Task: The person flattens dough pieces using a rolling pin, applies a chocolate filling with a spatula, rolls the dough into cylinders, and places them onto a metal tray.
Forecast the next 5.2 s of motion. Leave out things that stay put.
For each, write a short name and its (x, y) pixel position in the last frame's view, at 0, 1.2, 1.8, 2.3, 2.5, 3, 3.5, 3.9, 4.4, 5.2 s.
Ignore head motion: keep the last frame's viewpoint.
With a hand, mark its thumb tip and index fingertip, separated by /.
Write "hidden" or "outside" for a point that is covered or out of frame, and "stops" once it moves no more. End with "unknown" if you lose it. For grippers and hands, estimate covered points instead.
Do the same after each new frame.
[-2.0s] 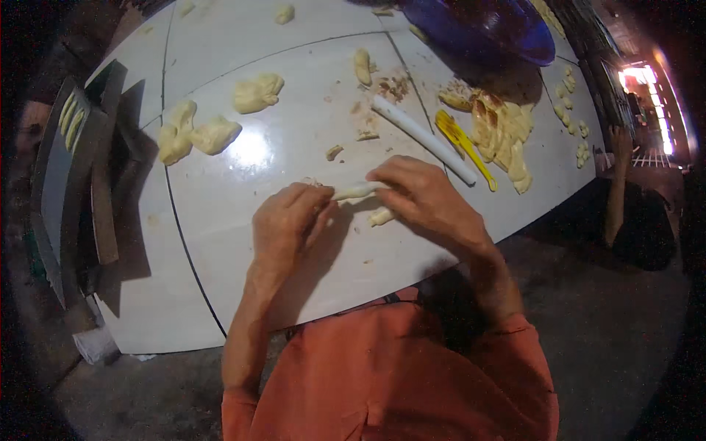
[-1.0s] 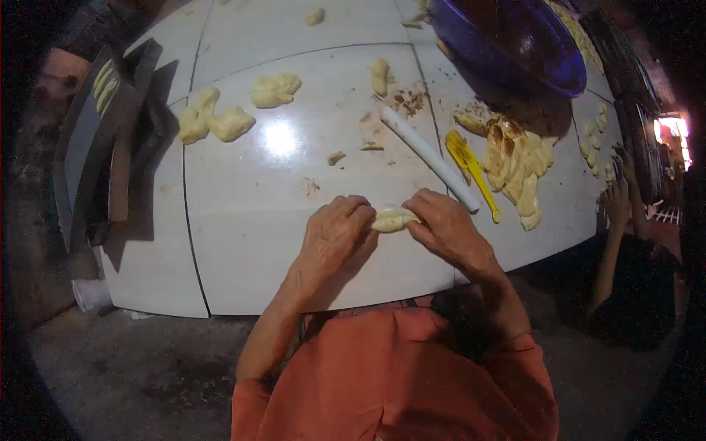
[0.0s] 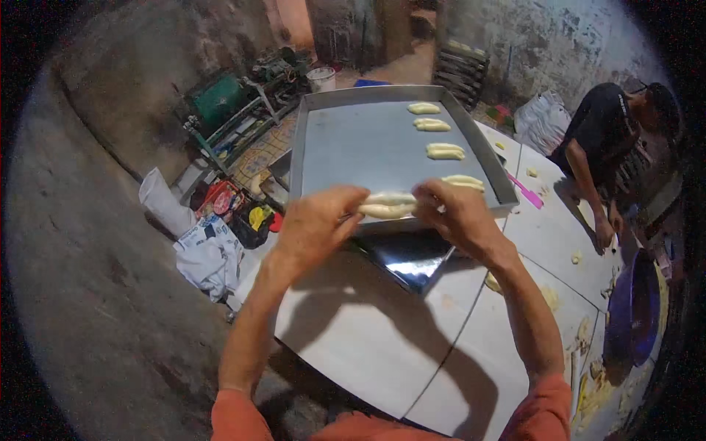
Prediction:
rolled dough cylinder: (388, 200) (349, 169) (339, 171) (341, 159) (344, 157) (348, 155) (347, 161) (347, 188) stops
rolled dough cylinder: (386, 211) (345, 174) (335, 179) (336, 172) (338, 170) (338, 170) (338, 170) (339, 164) (331, 165) (328, 158)
left hand: (360, 217)/(362, 192) (338, 176)/(339, 164) (323, 167)/(327, 165) (332, 161)/(332, 155) (332, 153)/(331, 148) (336, 156)/(337, 152) (329, 165)/(330, 156) (328, 170)/(323, 159) (324, 161)/(324, 158) (331, 187)/(331, 172)
right hand: (423, 212)/(421, 194) (360, 171)/(353, 164) (353, 168)/(355, 166) (351, 147)/(351, 142) (357, 154)/(354, 147) (358, 155)/(362, 149) (364, 158)/(364, 156) (360, 161)/(362, 146) (356, 172)/(349, 162) (364, 187)/(362, 176)

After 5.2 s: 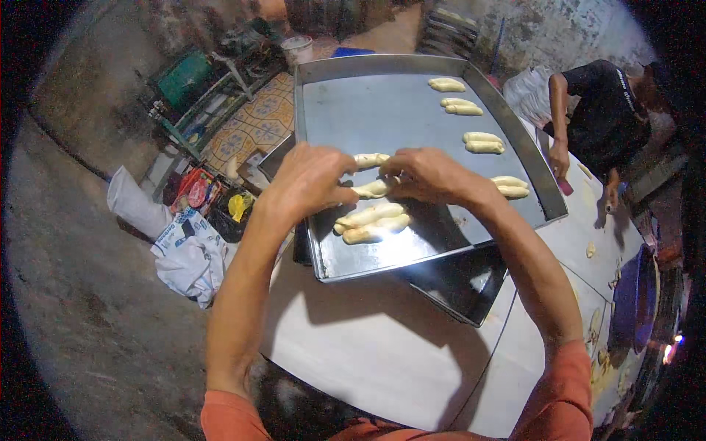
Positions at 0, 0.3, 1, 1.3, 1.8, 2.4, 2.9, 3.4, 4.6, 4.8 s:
rolled dough cylinder: (372, 190) (360, 169) (366, 172) (364, 171) (375, 172) (354, 179) (379, 181) stops
rolled dough cylinder: (371, 161) (371, 161) (356, 163) (359, 162) (372, 162) (354, 168) (376, 173) stops
left hand: (352, 191)/(349, 168) (336, 171)/(333, 163) (341, 178)/(339, 152) (334, 171)/(336, 160) (355, 182)/(361, 151) (332, 182)/(337, 160) (284, 168)/(280, 125) (303, 304)/(303, 270) (533, 387)/(544, 374) (559, 397)/(569, 388)
right hand: (394, 188)/(389, 172) (382, 169)/(382, 158) (386, 171)/(380, 160) (388, 164)/(383, 157) (396, 163)/(383, 145) (387, 161)/(373, 158) (506, 317)/(515, 292) (495, 384)/(526, 369) (573, 409)/(583, 409) (571, 409)/(578, 407)

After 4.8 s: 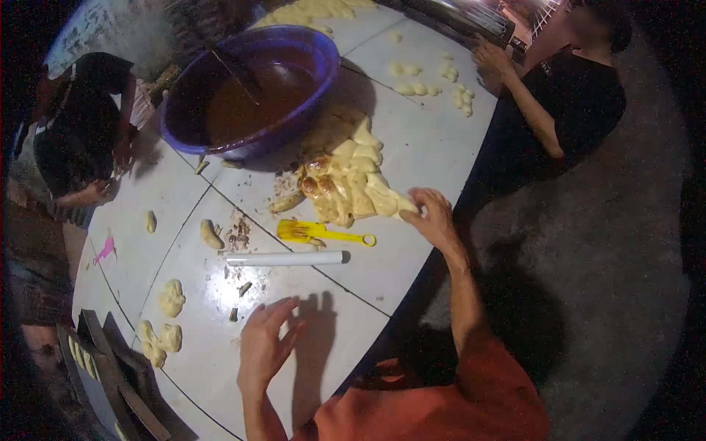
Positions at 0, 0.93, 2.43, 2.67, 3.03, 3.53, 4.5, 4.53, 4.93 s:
white rolling pin: (287, 259) (287, 259) (287, 259) (287, 259) (287, 259) (274, 247) (206, 392) (211, 391) (242, 410)
yellow dough piece: (405, 207) (414, 211) (257, 388) (251, 391) (262, 383) (262, 383) (241, 393) (244, 392) (247, 388)
left hand: (299, 324)/(294, 300) (378, 217)/(382, 196) (237, 402)/(223, 396) (273, 407)/(251, 397) (299, 396)/(258, 378) (316, 398)/(277, 385) (217, 368)/(193, 355) (222, 372)/(196, 358) (261, 390)/(235, 379)
right hand: (404, 214)/(411, 194) (407, 224)/(407, 201) (263, 382)/(258, 369) (260, 382)/(255, 358) (293, 404)/(268, 367) (299, 243)/(296, 222) (245, 364)/(224, 346) (259, 369)/(240, 352) (280, 380)/(252, 363)

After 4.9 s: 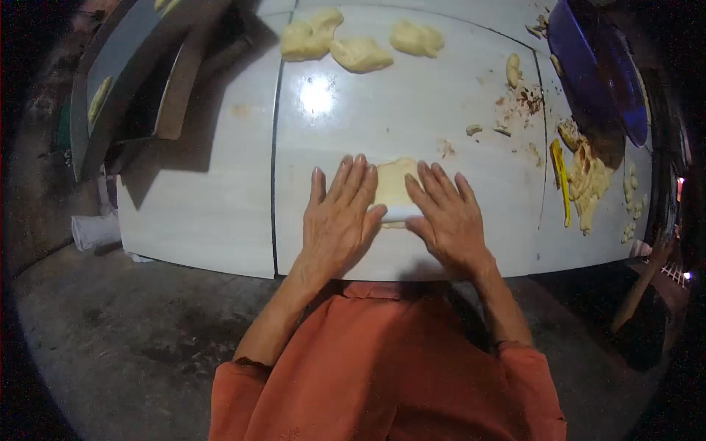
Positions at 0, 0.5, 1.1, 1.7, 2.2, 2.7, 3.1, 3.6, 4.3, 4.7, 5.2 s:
white rolling pin: (397, 214) (391, 204) (424, 154) hidden hidden (463, 126) (463, 126) (463, 126) (463, 126) (463, 126) (472, 149)
yellow dough lump: (361, 54) (361, 54) (361, 54) (359, 59) (377, 68) (393, 72) (371, 61) (367, 62) (359, 64) stops
yellow dough piece: hidden hidden hidden hidden hidden hidden (414, 78) (453, 138) (474, 217) (469, 215) (472, 219)
left hand: (380, 205)/(369, 166) (377, 213)/(361, 170) (349, 143)/(333, 104) (341, 65)/(331, 37) (366, 77)/(362, 41) (381, 77)/(386, 68) (392, 84)/(401, 68) (395, 86)/(403, 72) (462, 254)/(472, 223) (462, 259)/(468, 216) (469, 270)/(469, 231)
right hand: (409, 218)/(410, 176) (412, 216)/(409, 181) (438, 174)/(442, 144) (384, 63)/(380, 39) (382, 67)/(382, 50) (399, 78)/(402, 73) (400, 82)/(400, 78) (449, 139)/(450, 127) (479, 220)/(492, 196) (465, 256)/(475, 209) (506, 184)/(513, 160)

